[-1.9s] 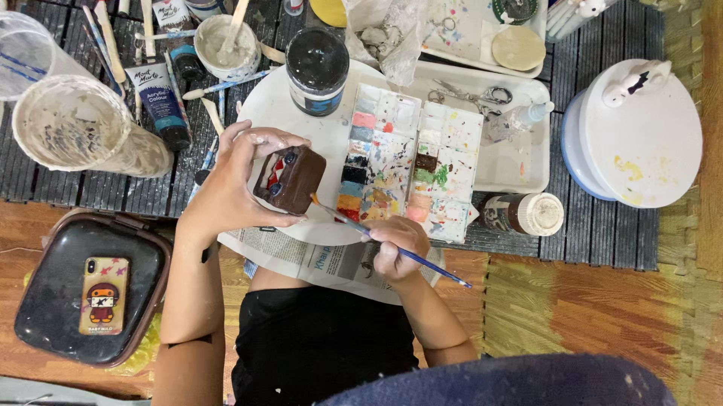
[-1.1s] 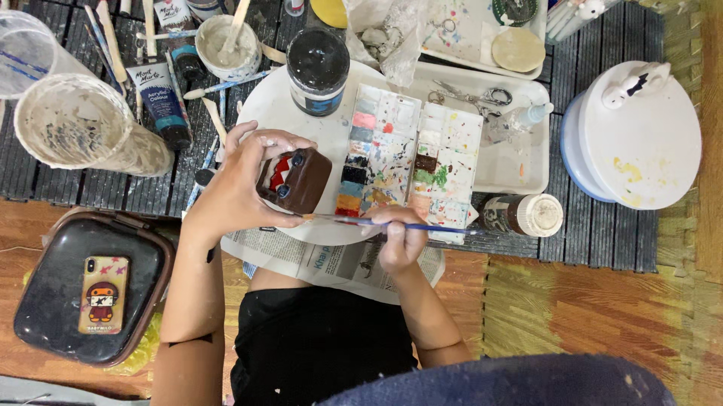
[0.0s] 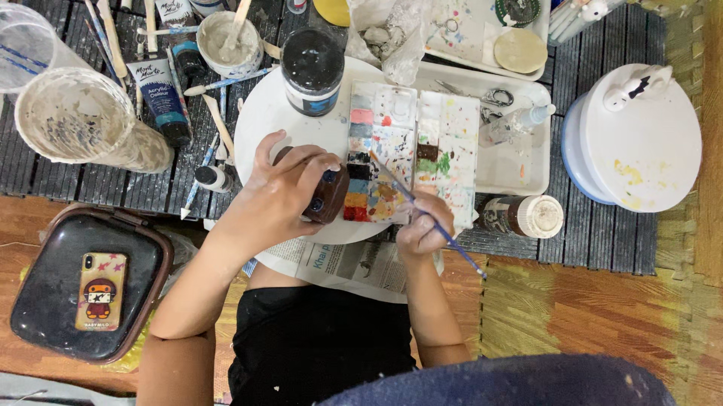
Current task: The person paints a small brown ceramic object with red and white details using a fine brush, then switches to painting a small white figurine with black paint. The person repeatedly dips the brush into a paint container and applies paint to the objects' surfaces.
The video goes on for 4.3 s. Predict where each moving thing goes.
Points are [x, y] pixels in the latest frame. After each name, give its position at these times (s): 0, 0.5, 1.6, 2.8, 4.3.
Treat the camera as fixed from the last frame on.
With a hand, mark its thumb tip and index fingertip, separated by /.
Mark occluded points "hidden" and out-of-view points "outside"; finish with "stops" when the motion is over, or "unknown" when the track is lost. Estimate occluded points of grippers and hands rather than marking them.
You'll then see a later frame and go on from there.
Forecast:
blue-handled paintbrush: [428, 214] [431, 193] [428, 254] [430, 252] [443, 221]
paint jar with black lid: [312, 72] [288, 82] stops
paint-splattered folding palette: [412, 156] [405, 135] [399, 121] stops
left hand: [318, 226]/[330, 164] [322, 240]/[345, 166] [328, 245]/[259, 193] [325, 245]/[264, 196] [328, 245]/[269, 195]
right hand: [427, 219]/[424, 200] [432, 197]/[426, 181] [428, 256]/[412, 248] [425, 256]/[413, 236] [448, 223]/[433, 216]

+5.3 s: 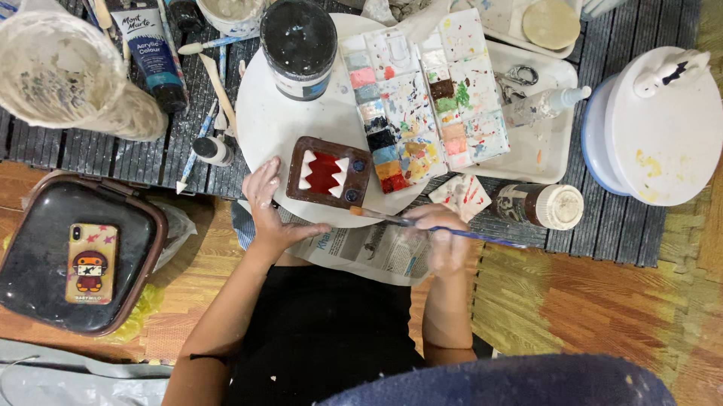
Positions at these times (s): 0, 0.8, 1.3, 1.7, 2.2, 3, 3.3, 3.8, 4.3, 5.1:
blue-handled paintbrush: [438, 228] [436, 175] [497, 195] [482, 186] [476, 186] [502, 83] [507, 51] [501, 43] [505, 52] [383, 175]
left hand: [333, 228]/[277, 176] [333, 229]/[276, 180] [332, 230]/[274, 178] [332, 228]/[271, 176] [307, 212]/[274, 182] [286, 191]/[270, 148] [291, 193]/[270, 148] [292, 196]/[271, 147] [290, 195]/[269, 147] [276, 207]/[269, 147]
right hand: [444, 231]/[425, 222] [438, 175]/[425, 168] [501, 195]/[493, 186] [504, 206]/[492, 190] [507, 195]/[498, 192] [520, 86]/[508, 82] [528, 38]/[509, 48] [518, 32]/[503, 41] [531, 46]/[511, 50] [395, 170]/[388, 167]

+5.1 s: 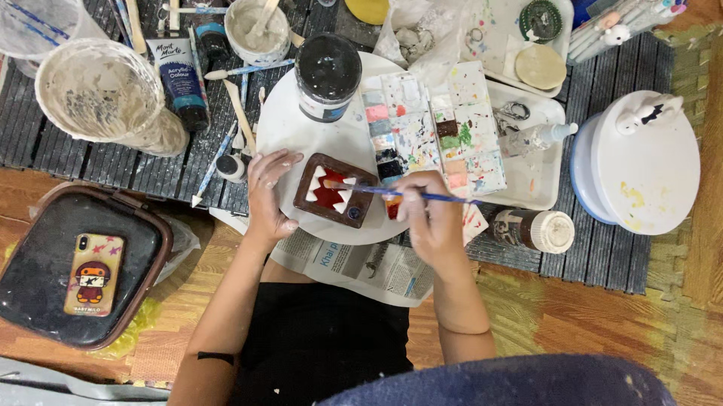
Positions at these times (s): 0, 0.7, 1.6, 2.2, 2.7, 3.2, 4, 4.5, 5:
brown ceramic monster figure with red mouth: [336, 191] [336, 191] [336, 191] [336, 191] [341, 194] [354, 198] stops
blue-handled paintbrush: [398, 193] [385, 200] [398, 200] [377, 203] [384, 202] [528, 123] [480, 75] [485, 79] [472, 77]
paint jar with black lid: [328, 78] [328, 78] [328, 78] [328, 78] [322, 84] [311, 93] [308, 99] stops
paint-splattered folding palette: [434, 138] [434, 138] [434, 138] [434, 138] [432, 127] [424, 116] stops
left hand: [297, 219]/[291, 163] [300, 217]/[294, 163] [305, 217]/[294, 162] [306, 225]/[290, 165] [310, 239]/[294, 172] [329, 247]/[304, 194] [288, 209]/[282, 191] stops
right hand: [409, 189]/[402, 186] [387, 201]/[380, 199] [387, 197]/[382, 197] [371, 203]/[370, 199] [376, 206]/[375, 200] [516, 103]/[516, 111] [500, 71]/[489, 73] [513, 78]/[497, 80] [499, 75]/[482, 75]

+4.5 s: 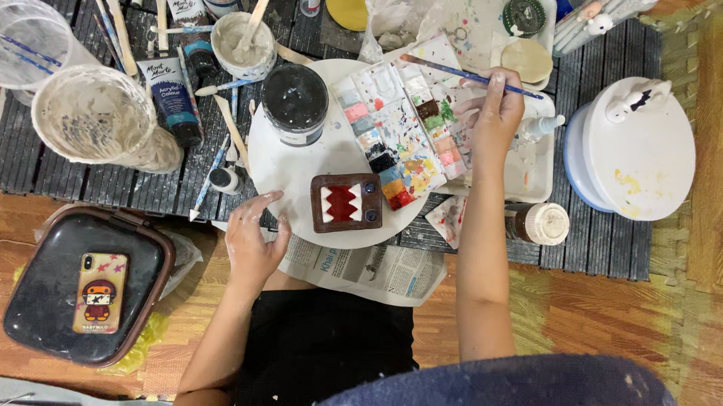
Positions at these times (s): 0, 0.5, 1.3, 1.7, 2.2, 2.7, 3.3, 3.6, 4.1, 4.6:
blue-handled paintbrush: [472, 77] [459, 75] [419, 193] [336, 174] [326, 176] [330, 222] [312, 173] [290, 218] [290, 207] [294, 210]
left hand: [283, 214]/[273, 196] [284, 215]/[273, 198] [290, 216]/[276, 202] [292, 221]/[277, 204] stops
right hand: [499, 75]/[484, 77] [486, 72]/[469, 73] [397, 190]/[405, 183] [319, 180]/[332, 169] [308, 181]/[326, 166] [322, 220]/[316, 207] [301, 182]/[321, 178] [299, 220]/[296, 205] [294, 211]/[296, 200] [294, 216]/[302, 201]

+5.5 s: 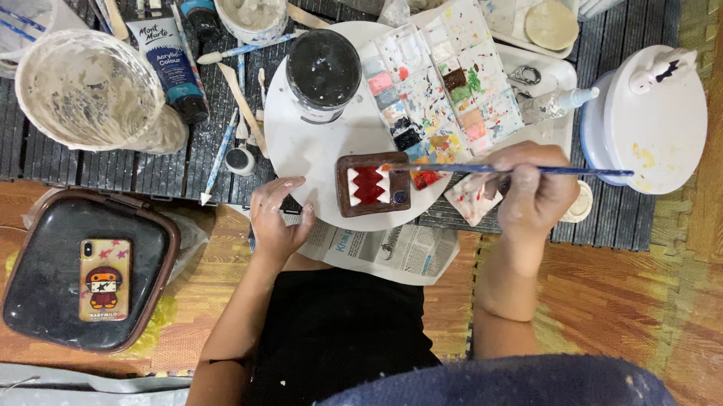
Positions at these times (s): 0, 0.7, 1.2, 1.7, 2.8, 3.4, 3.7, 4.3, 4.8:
blue-handled paintbrush: [506, 169] [463, 198] [543, 94] [518, 59] [512, 64] [528, 56] [516, 56] [504, 65] [498, 136]
paint-splattered folding palette: [439, 88] [450, 109] [445, 120] stops
left hand: [308, 200]/[293, 183] [292, 187]/[281, 172] [297, 199]/[275, 172] [305, 200]/[277, 169] [310, 200]/[281, 170] stops
right hand: [529, 162]/[511, 160] [475, 201]/[458, 195] [560, 97]/[554, 92] [547, 54]/[532, 54] [536, 61]/[522, 62] [555, 53]/[542, 53] [545, 48]/[530, 50] [535, 68]/[519, 70] [544, 126]/[522, 132]

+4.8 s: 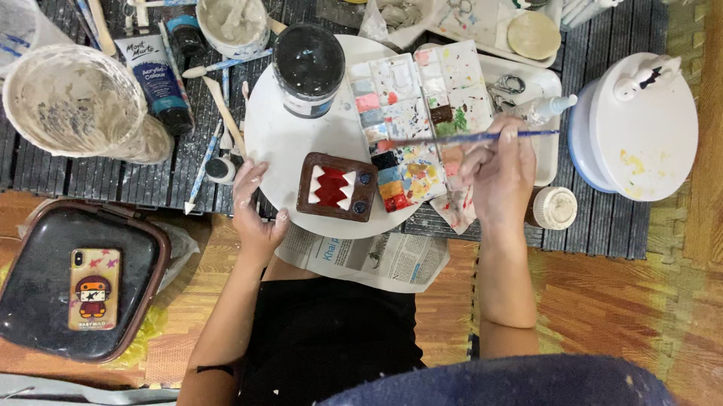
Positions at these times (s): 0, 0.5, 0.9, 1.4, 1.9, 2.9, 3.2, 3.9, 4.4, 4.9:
brown ceramic monster figure with red mouth: [337, 187] [337, 187] [337, 187] [337, 187] [337, 187] [337, 187] [337, 187] [337, 187] [337, 187] [352, 195]
blue-handled paintbrush: [469, 138] [432, 188] [399, 190] [384, 190] [390, 216] [397, 197] [386, 216] [397, 193] [373, 212] [397, 196]
paint jar with black lid: [308, 70] [309, 71] [308, 73] [308, 73] [308, 73] [308, 73] [308, 73] [308, 73] [308, 73] [296, 88]
paint-splattered folding palette: [425, 125] [428, 125] [419, 127] [419, 127] [419, 127] [419, 127] [419, 127] [419, 127] [419, 127] [408, 100]
left hand: [287, 206]/[259, 176] [290, 207]/[265, 181] [292, 207]/[264, 182] [291, 207]/[265, 182] [292, 208]/[267, 183] [292, 209]/[265, 183] [292, 209]/[265, 183] [291, 209]/[264, 183] [297, 214]/[267, 189] [307, 227]/[286, 213]
right hand: [514, 127]/[492, 133] [443, 178]/[437, 175] [394, 184]/[395, 180] [370, 186]/[379, 179] [374, 214]/[383, 205] [391, 190]/[385, 196] [382, 214]/[385, 208] [400, 187]/[393, 189] [358, 210]/[365, 202] [381, 193]/[388, 189]

